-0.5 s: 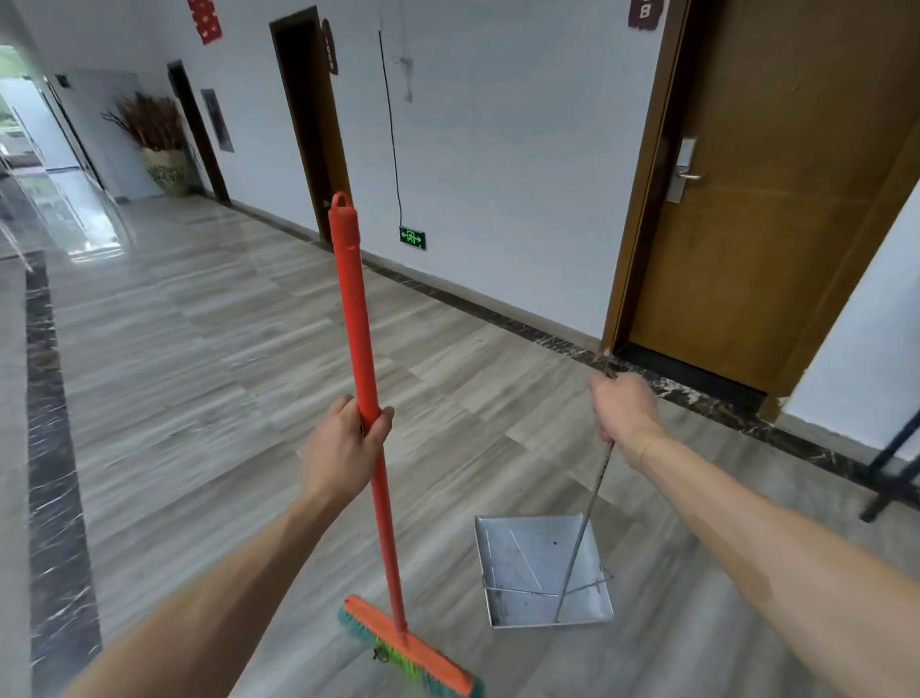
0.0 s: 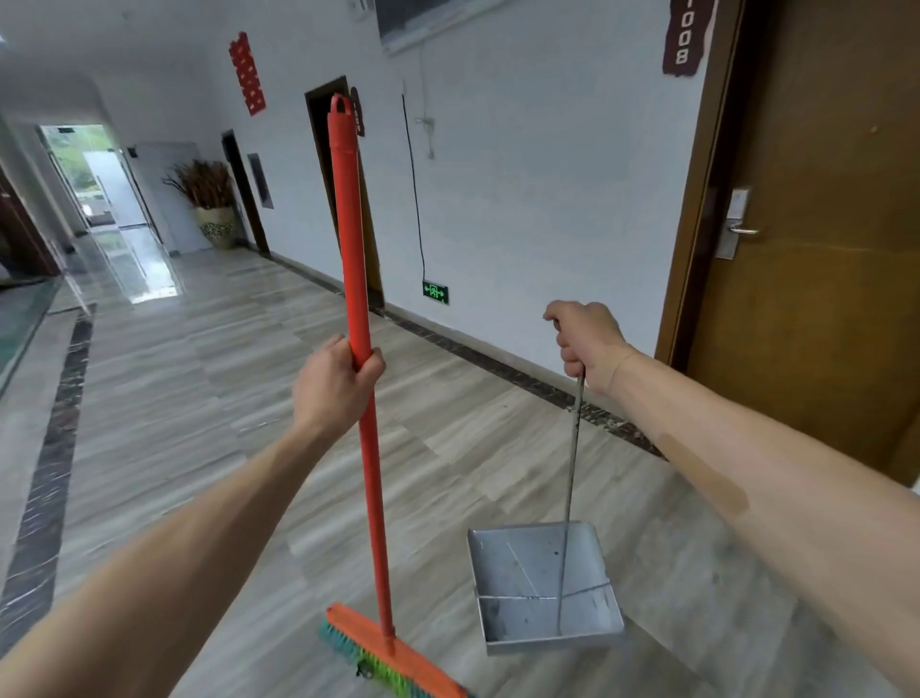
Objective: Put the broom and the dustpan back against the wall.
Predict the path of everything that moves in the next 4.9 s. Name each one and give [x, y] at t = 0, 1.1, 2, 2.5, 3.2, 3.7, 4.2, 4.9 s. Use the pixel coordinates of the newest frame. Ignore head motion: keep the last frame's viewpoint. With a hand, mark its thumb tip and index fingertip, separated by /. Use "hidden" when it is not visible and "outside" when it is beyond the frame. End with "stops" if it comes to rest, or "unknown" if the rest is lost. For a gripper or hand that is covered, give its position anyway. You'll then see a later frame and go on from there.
red broom with green bristles: [369, 439] [430, 194] [463, 198] [445, 204] [425, 211] [419, 218] [413, 244] [409, 270]
long-handled metal dustpan: [549, 576] [519, 293] [520, 267] [494, 270] [468, 270] [457, 276] [449, 302] [454, 325]
left hand: [382, 342]/[371, 366] [435, 130]/[428, 147] [466, 163]/[460, 175] [447, 174]/[443, 184] [427, 189]/[423, 197] [422, 204]/[419, 209] [415, 241]/[413, 244] [411, 269]/[412, 270]
right hand: [548, 313]/[562, 317] [524, 131]/[529, 124] [516, 163]/[518, 159] [490, 181]/[492, 177] [460, 196]/[461, 192] [448, 210]/[449, 208] [445, 246]/[445, 248] [446, 275]/[451, 273]

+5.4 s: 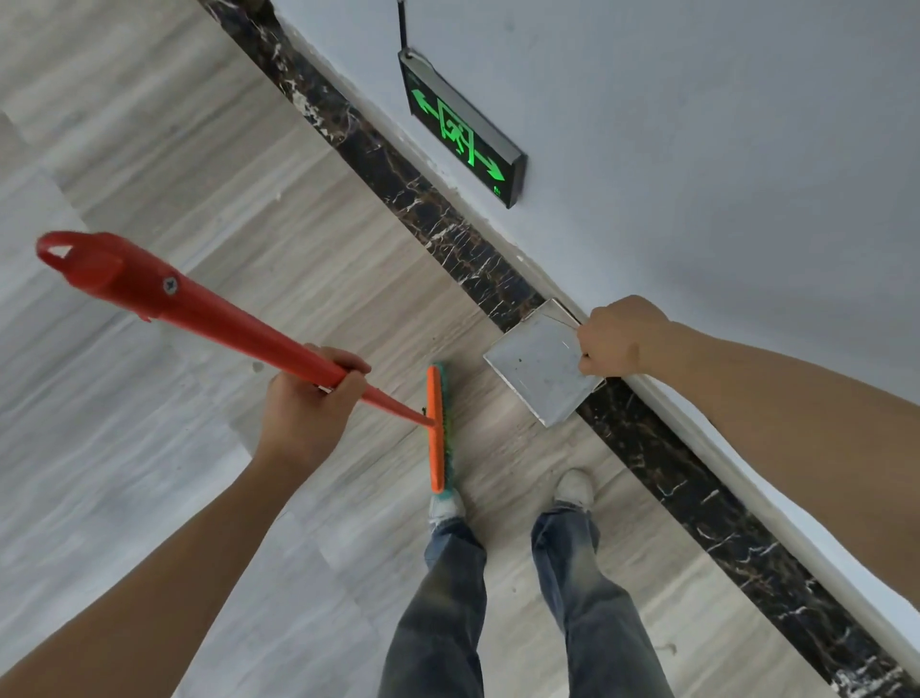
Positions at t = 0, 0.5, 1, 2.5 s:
red broom with green bristles: [342, 380] [366, 386] [432, 379] [705, 224]
left hand: [354, 375]/[367, 367] [391, 363]/[396, 372] [456, 371]/[469, 365] [705, 230]/[673, 236]
right hand: [587, 350]/[619, 355] [615, 310]/[627, 314] [476, 374]/[445, 273] [788, 116]/[795, 112]

